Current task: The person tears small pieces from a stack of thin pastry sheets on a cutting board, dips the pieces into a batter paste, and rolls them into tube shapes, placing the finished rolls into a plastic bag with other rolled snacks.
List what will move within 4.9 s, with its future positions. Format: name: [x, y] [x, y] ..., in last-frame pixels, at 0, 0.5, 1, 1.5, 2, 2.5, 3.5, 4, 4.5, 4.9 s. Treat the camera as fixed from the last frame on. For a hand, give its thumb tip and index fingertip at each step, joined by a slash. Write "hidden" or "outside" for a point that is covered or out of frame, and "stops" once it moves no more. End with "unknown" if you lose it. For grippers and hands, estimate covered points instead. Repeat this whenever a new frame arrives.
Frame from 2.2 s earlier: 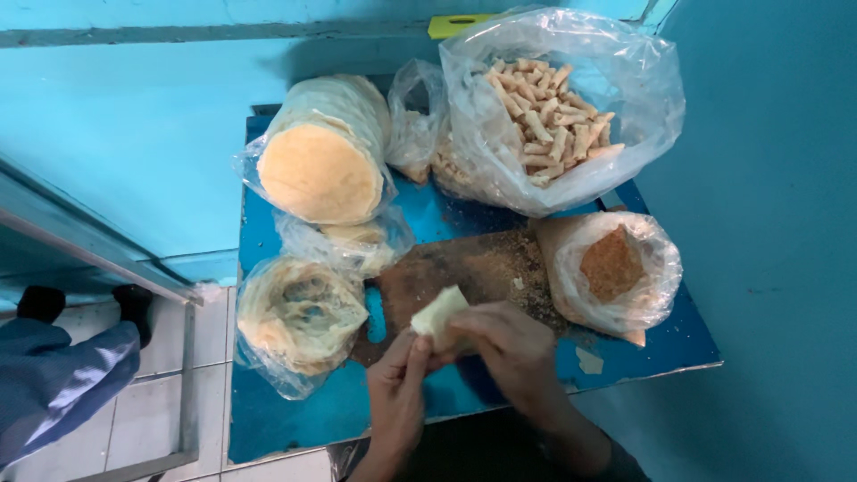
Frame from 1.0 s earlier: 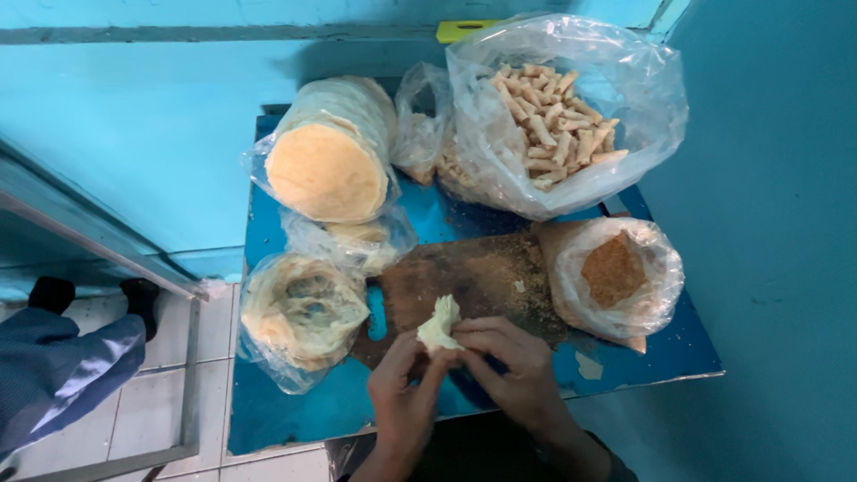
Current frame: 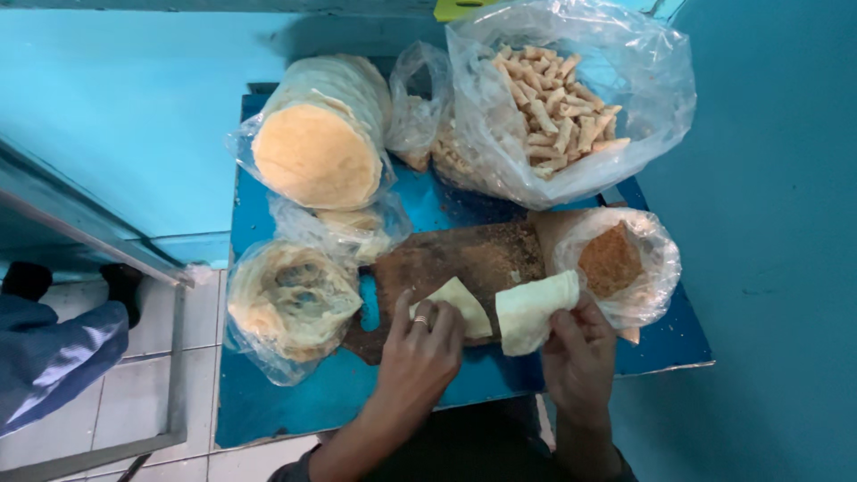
wedge-shaped stack of pastry sheets: [459, 308] [340, 374] [341, 379] [317, 385] stops
wedge-shaped pastry sheets: [533, 311] [439, 315] [444, 381] [409, 315] [431, 325] [444, 319] [352, 343] [410, 335] [420, 329] [435, 327]
left hand: [449, 332]/[450, 308] [302, 406]/[322, 373] [317, 397]/[308, 389] [390, 344]/[402, 322] [420, 344]/[430, 331] [419, 338]/[429, 331] [302, 367]/[320, 340] [387, 362]/[398, 342] [424, 357]/[423, 337] [411, 350]/[413, 334]
right hand: [563, 309]/[557, 287] [461, 321]/[453, 306] [462, 389]/[455, 371] [435, 348]/[433, 331] [442, 351]/[444, 328] [472, 311]/[466, 300] [431, 336]/[430, 307] [425, 365]/[433, 339] [441, 359]/[442, 340] [469, 326]/[461, 325]

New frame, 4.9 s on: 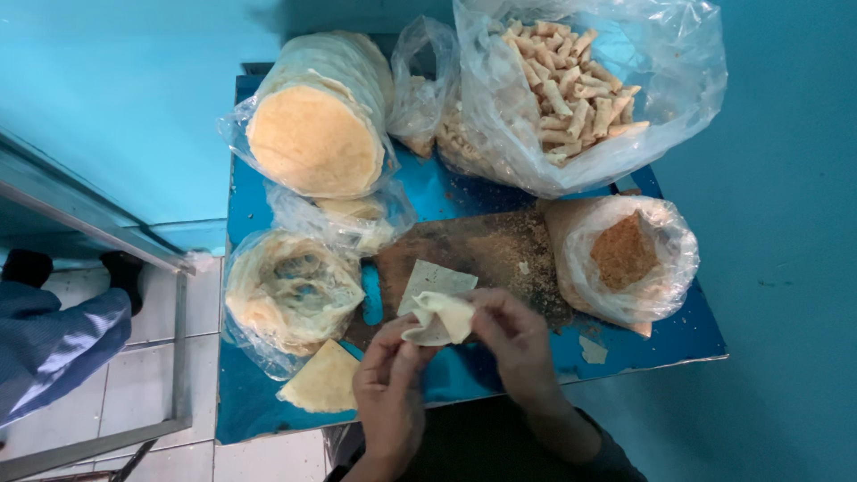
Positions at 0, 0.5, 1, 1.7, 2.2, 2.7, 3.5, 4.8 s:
thin pale pastry piece: hidden hidden hidden hidden [503, 318] [459, 321] [456, 318] [442, 318]
wedge-shaped pastry sheets: [439, 319] [438, 319] [444, 328] [438, 332] [365, 375] hidden hidden [346, 373]
left hand: [415, 343]/[417, 325] [437, 351]/[435, 333] [433, 345]/[434, 334] [409, 369]/[401, 356] [356, 380]/[359, 354] [433, 368]/[399, 289] [443, 319]/[453, 304] [429, 367]/[438, 328]
right hand: [475, 318]/[467, 317] [456, 337]/[459, 331] [464, 333]/[460, 337] [482, 319]/[490, 292] [518, 316]/[512, 300] [466, 308]/[453, 283] [463, 329]/[467, 305] [475, 336]/[466, 324]

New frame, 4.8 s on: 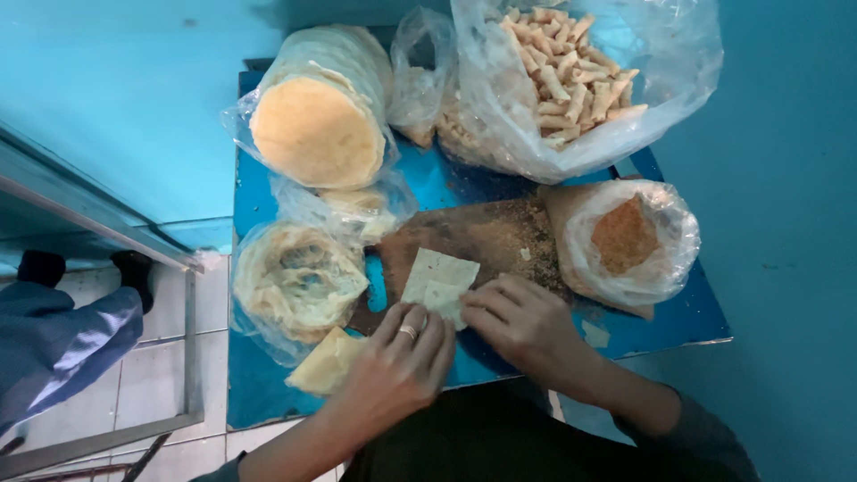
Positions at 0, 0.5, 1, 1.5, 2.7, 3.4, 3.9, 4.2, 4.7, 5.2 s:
thin pale pastry piece: [445, 303] [442, 285] [440, 295] [450, 303] stops
left hand: [433, 354]/[441, 314] [428, 323]/[433, 296] [433, 352]/[430, 324] [460, 346]/[432, 316] [470, 337]/[441, 311] [472, 346]/[440, 306] [473, 344]/[442, 304] stops
right hand: [478, 322]/[469, 310] [476, 305]/[466, 289] [488, 322]/[469, 301] [506, 302]/[492, 284] [345, 288]/[339, 287] [460, 278]/[442, 249] [464, 284]/[433, 246] [360, 291]/[323, 282] [329, 286]/[321, 274] [321, 283]/[329, 278]

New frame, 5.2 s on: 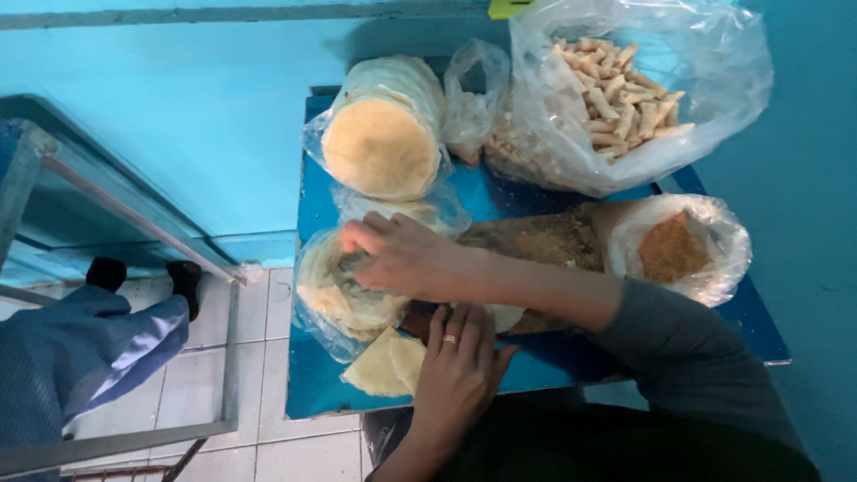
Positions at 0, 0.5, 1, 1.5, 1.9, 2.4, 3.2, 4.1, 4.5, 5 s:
thin pale pastry piece: [505, 316] [505, 316] [505, 316] [505, 316] [505, 316] [505, 316] [495, 302] [487, 293] [491, 286] [491, 285]
left hand: [512, 350]/[484, 312] [516, 356]/[483, 317] [498, 371]/[467, 331] [443, 330]/[440, 318] [440, 326]/[433, 312] [449, 329]/[438, 320] [466, 335]/[459, 321] [465, 340]/[466, 318] [461, 322]/[463, 306] [469, 304]/[463, 296]
right hand: [373, 288]/[381, 284] [511, 303]/[469, 283] [580, 285]/[552, 257] [654, 260]/[641, 219] [634, 269]/[645, 234] [506, 306]/[518, 285] [512, 312]/[521, 286] [498, 333]/[491, 312] [497, 337]/[494, 309] [489, 311]/[492, 305]

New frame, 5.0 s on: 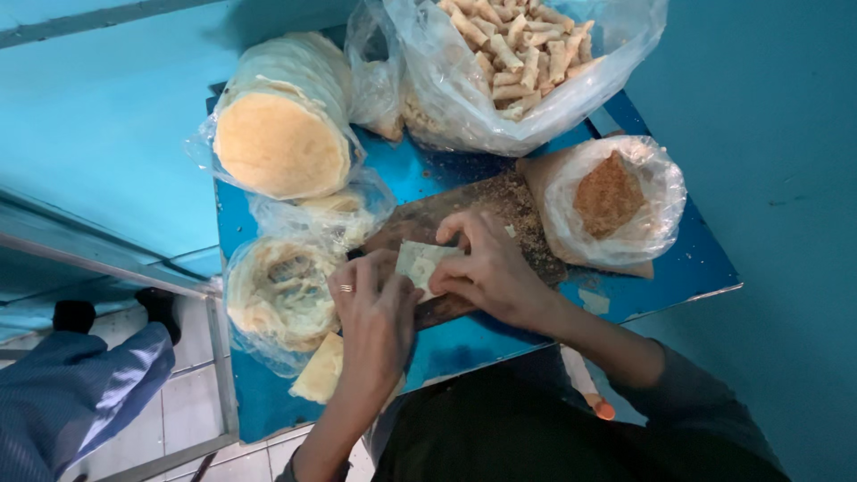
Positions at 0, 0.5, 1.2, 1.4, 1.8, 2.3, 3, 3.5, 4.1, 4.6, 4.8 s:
thin pale pastry piece: [423, 272] [419, 267] [417, 269] [416, 268] [418, 270] [417, 271] [415, 265] [418, 256] [445, 216] [540, 44] [540, 44]
left hand: [415, 290]/[407, 282] [414, 285]/[407, 280] [409, 298]/[411, 270] [411, 300]/[411, 277] [420, 308]/[414, 297] [413, 290]/[409, 279] [405, 275]/[408, 260] [376, 293]/[384, 261] [401, 300]/[377, 279] [394, 287]/[372, 269] [394, 293]/[380, 272]
right hand: [437, 292]/[439, 285] [432, 275]/[439, 263] [429, 278]/[440, 268] [430, 279]/[440, 269] [428, 277]/[439, 267] [425, 279]/[432, 268] [424, 277]/[427, 263] [410, 235]/[421, 221] [474, 235]/[463, 211] [630, 11]/outside [625, 185]/[599, 171]

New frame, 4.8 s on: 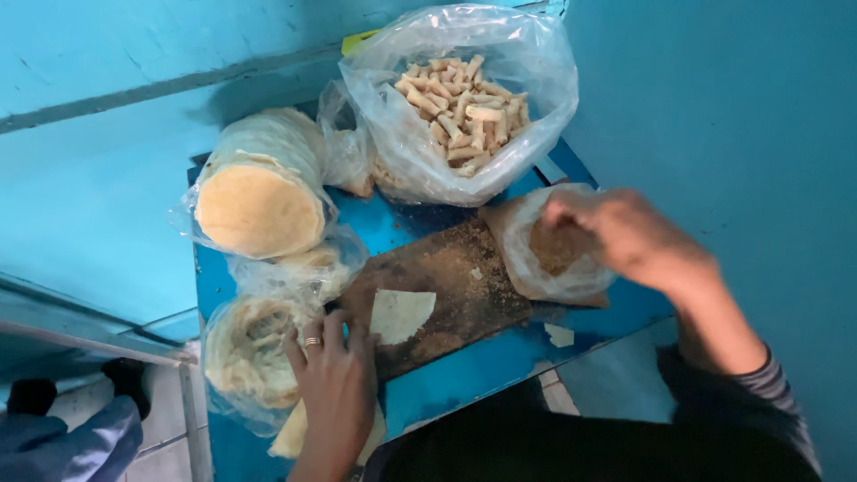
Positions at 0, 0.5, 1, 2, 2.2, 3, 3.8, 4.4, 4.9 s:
thin pale pastry piece: [400, 315] [400, 315] [400, 315] [405, 310] [403, 309] [395, 307] [392, 303] stops
left hand: [372, 342]/[357, 322] [372, 337]/[356, 336] [375, 335]/[368, 329] [383, 323]/[386, 308] [394, 324]/[390, 303] [398, 340]/[389, 321] [389, 316]/[385, 306] stops
right hand: [574, 226]/[550, 215] [542, 266]/[541, 247] [445, 295]/[454, 267] [425, 296]/[421, 266] [424, 306]/[421, 267] [409, 312]/[404, 295] [412, 313]/[412, 302] [409, 308]/[410, 297] [406, 315]/[410, 302]

